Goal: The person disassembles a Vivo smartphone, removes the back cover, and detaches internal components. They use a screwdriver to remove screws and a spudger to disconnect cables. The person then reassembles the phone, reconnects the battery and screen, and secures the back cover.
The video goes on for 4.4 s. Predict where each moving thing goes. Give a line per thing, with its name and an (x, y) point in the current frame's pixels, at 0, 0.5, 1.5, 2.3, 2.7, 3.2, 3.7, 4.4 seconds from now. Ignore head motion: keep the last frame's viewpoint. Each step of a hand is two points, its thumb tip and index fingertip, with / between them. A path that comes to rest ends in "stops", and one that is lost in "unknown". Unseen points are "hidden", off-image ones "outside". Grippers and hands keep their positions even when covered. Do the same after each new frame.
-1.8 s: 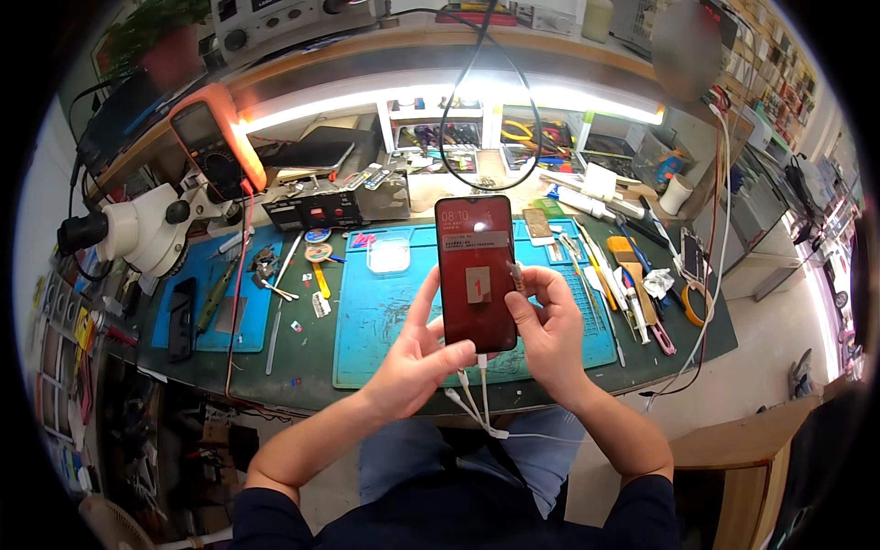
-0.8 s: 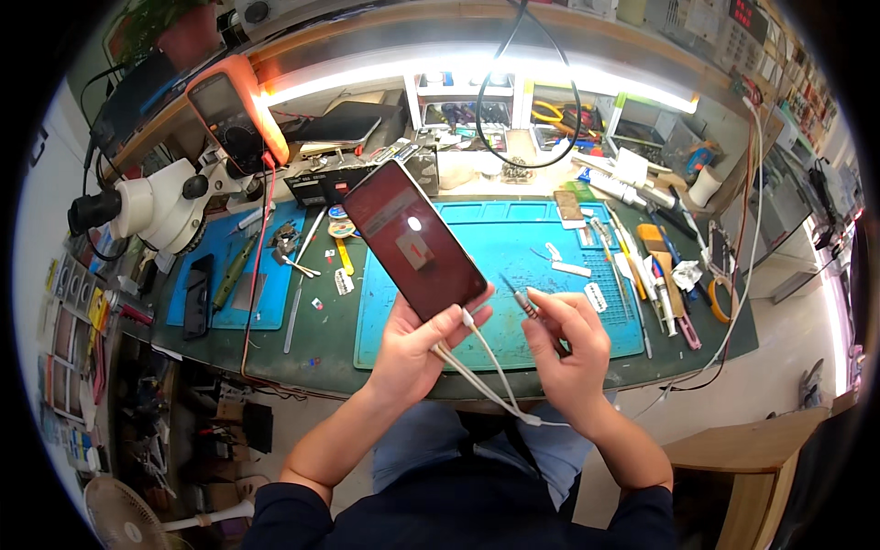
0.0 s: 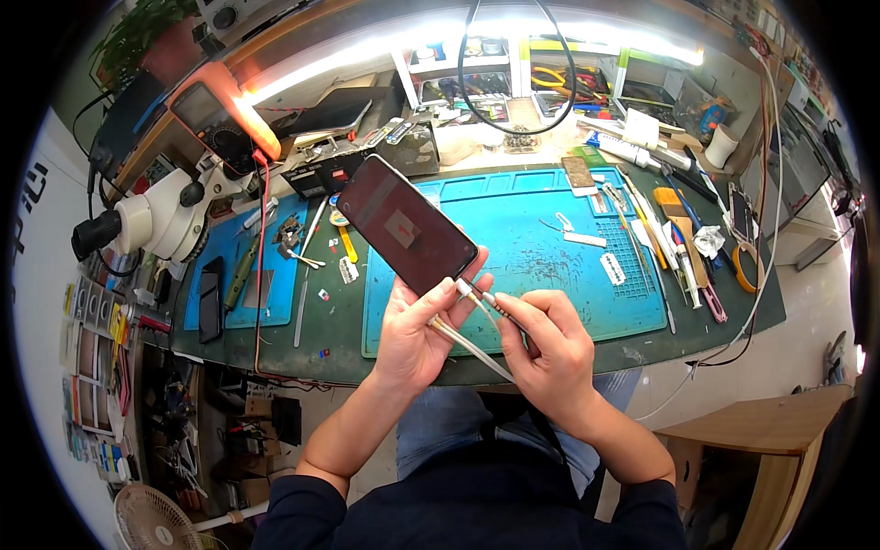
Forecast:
white multi-head charging cable: (500, 371) (500, 372) (514, 383) (511, 382) (514, 384) (518, 387) (525, 393) (528, 395)
left hand: (447, 280)/(441, 240) (451, 281)/(443, 238) (457, 294)/(445, 239) (460, 301)/(446, 246) unknown
right hand: (505, 324)/(502, 299) (502, 322)/(507, 297) (500, 316)/(512, 317) (505, 311)/(507, 301) (503, 315)/(506, 300) (494, 320)/(498, 301) (501, 315)/(503, 297) (503, 311)/(504, 296)

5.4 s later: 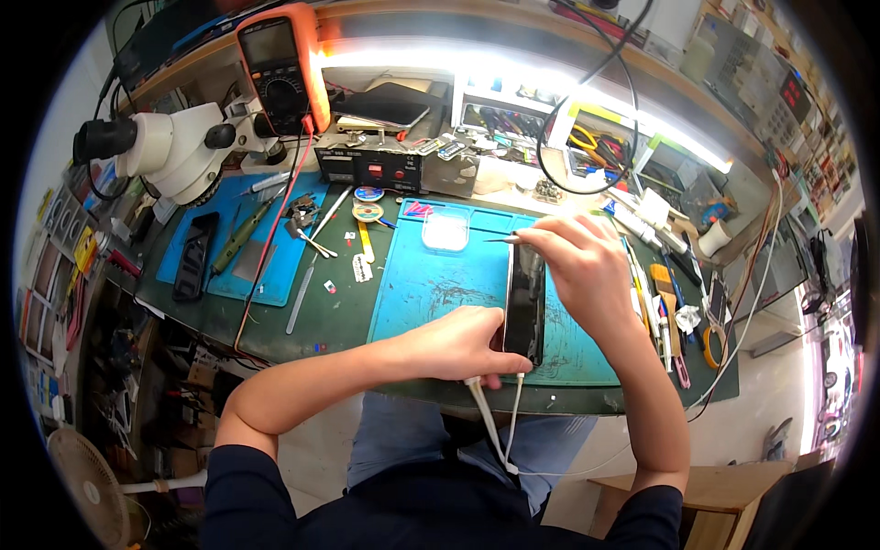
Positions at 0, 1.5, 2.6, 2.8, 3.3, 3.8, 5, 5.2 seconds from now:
Vivo smartphone: (524, 305) (514, 309) (514, 309) (521, 303) (513, 308) (487, 275) stops
precision screwdriver: (517, 239) (496, 253) (564, 313) (566, 324) (565, 313) (559, 375) (536, 364) (531, 351)
white multi-head charging cable: (510, 466) (501, 461) (501, 461) (501, 461) (536, 466) (519, 385) (508, 374) (508, 376)
left hand: (529, 369)/(499, 361) (452, 258)/(453, 254) (485, 307)/(475, 286) (499, 306)/(496, 289) (504, 355)/(510, 321) (486, 312)/(495, 288) stops
right hand: (547, 248)/(530, 234) (518, 260)/(502, 242) (565, 317)/(561, 306) (564, 314)/(555, 304) (564, 316)/(558, 299) (543, 373)/(554, 354) (527, 368)/(536, 348) (528, 365)/(538, 347)

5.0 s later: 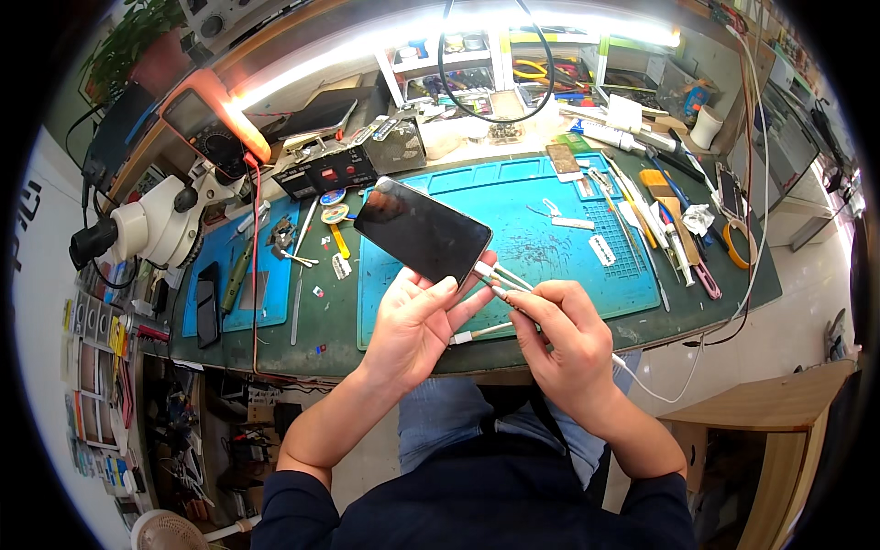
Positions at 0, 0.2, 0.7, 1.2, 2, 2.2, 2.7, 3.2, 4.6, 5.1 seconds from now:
Vivo smartphone: (422, 232) (421, 232) (409, 229) (411, 232) (410, 233) (408, 233) (411, 239) hidden (442, 238) (501, 299)
precision screwdriver: (523, 311) (512, 298) (520, 301) (520, 291) (518, 293) (522, 298) (515, 293) (509, 291) (610, 255) (556, 235)
white multi-head charging cable: (492, 329) (492, 330) (495, 320) (495, 323) (498, 324) (498, 322) (502, 326) hidden (574, 412) (614, 454)
right hand: (517, 317)/(514, 294) (516, 313)/(515, 292) (522, 313)/(515, 288) (521, 303)/(530, 280) (517, 311)/(532, 281) (516, 309)/(525, 277) (521, 305)/(523, 279) (518, 305)/(521, 285) (612, 265)/(618, 248) (527, 266)/(496, 262)

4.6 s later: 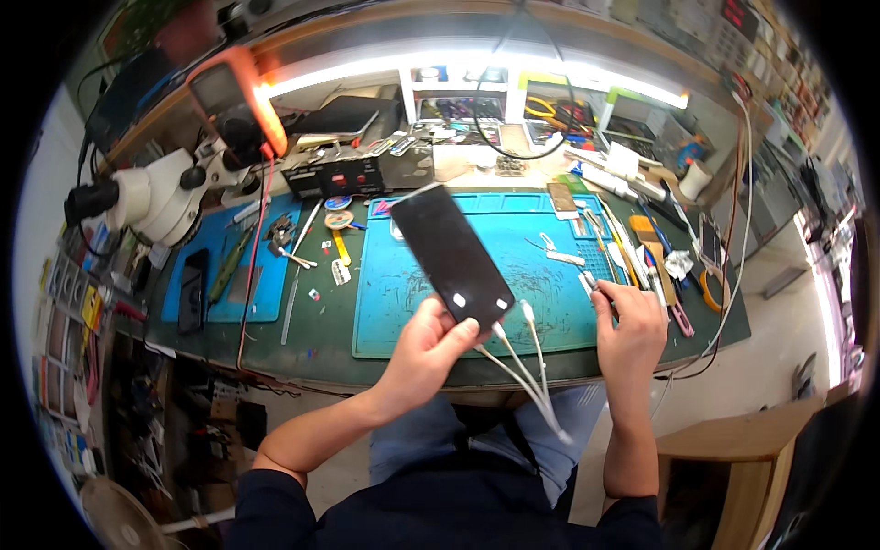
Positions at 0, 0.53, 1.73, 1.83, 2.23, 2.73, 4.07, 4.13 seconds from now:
Vivo smartphone: (452, 258) (513, 319) (531, 316) (533, 314) (534, 309) (528, 312) (503, 343) (502, 344)
precision screwdriver: (595, 289) (550, 267) stops
white multi-head charging cable: (557, 428) (595, 464) (600, 450) (598, 451) (582, 447) (554, 434) (521, 453) (520, 454)
small SIM card tray: hidden hidden hidden hidden (447, 207) (475, 265) hidden hidden
left hand: (471, 318)/(475, 296) (516, 347)/(501, 330) (430, 230)/(412, 222) (428, 228)/(410, 219) (444, 211)/(446, 207) (459, 258)/(472, 267) (446, 311)/(464, 301) (446, 315)/(463, 304)
right hand: (597, 298)/(603, 284) (523, 292)/(492, 286) (533, 287)/(512, 285) (533, 283)/(511, 284) (538, 283)/(514, 276) (536, 287)/(518, 268) (518, 341)/(543, 272) (517, 344)/(541, 275)

